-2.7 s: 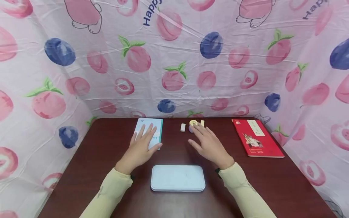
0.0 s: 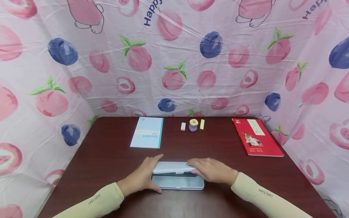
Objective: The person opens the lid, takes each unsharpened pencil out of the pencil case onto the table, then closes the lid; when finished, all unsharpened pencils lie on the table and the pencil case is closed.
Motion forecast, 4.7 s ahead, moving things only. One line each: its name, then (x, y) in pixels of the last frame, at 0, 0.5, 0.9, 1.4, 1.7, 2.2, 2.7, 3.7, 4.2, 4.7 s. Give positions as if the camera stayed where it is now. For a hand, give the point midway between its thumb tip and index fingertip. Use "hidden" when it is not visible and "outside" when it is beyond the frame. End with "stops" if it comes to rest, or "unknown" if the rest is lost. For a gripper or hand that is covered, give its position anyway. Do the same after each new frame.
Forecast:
light blue pencil case lid: (177, 167) (177, 156) (178, 152) stops
red pencil: hidden hidden hidden hidden hidden hidden hidden (176, 169) (177, 168) (186, 165)
left hand: (166, 173) (161, 166) (164, 170) (165, 175) stops
right hand: (192, 169) (194, 152) (191, 143) (192, 146) (192, 143) (198, 165) (199, 173) (199, 174) (200, 173) (210, 168)

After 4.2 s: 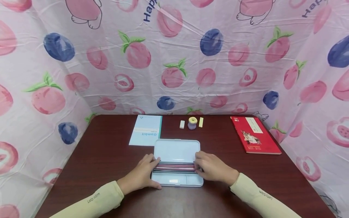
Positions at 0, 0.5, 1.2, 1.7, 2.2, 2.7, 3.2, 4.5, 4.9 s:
red pencil: (177, 166) (185, 163) (216, 161) (223, 161) (219, 160) stops
right hand: (199, 171) (210, 166) (238, 162) (245, 162) (240, 161) (237, 160) (217, 159) (199, 168) (199, 168)

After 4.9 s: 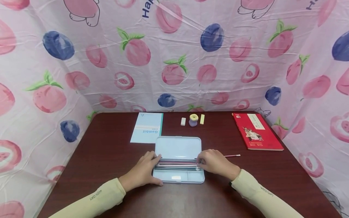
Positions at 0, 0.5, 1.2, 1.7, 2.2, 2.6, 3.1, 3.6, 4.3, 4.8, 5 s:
red pencil: (178, 163) (180, 162) (200, 164) (218, 164) (224, 164) stops
right hand: (200, 165) (202, 163) (223, 164) (241, 165) (248, 165) (245, 166) (244, 166) (227, 160) (200, 168) stops

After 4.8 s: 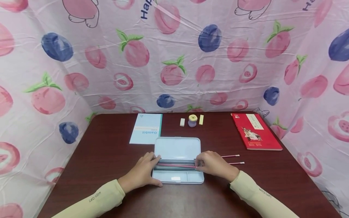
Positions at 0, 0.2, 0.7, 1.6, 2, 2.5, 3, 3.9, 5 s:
red pencil: (177, 165) (177, 165) (178, 165) (195, 166) (206, 167) (221, 165) (224, 166) stops
right hand: (199, 169) (199, 169) (199, 167) (218, 167) (229, 167) (243, 167) (247, 167) (244, 168) (205, 165)

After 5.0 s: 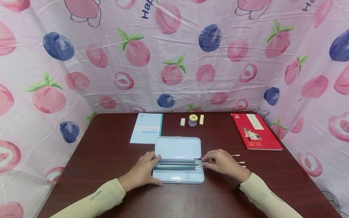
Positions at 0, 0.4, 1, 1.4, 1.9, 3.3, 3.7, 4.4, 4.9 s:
green pencil: hidden hidden (177, 165) (178, 165) (178, 164) (213, 166) (225, 167) (225, 170) (225, 170)
right hand: (205, 164) (202, 166) (199, 167) (200, 167) (200, 166) (236, 167) (248, 168) (250, 170) (247, 171)

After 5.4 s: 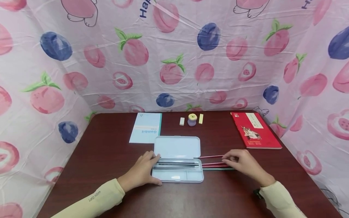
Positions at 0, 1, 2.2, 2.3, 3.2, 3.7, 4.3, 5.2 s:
dark striped pencil: hidden (177, 163) (180, 163) (182, 164) (206, 166) (220, 168) (229, 170) (226, 173)
right hand: (226, 162) (200, 167) (203, 165) (204, 165) (230, 168) (244, 170) (255, 172) (249, 174)

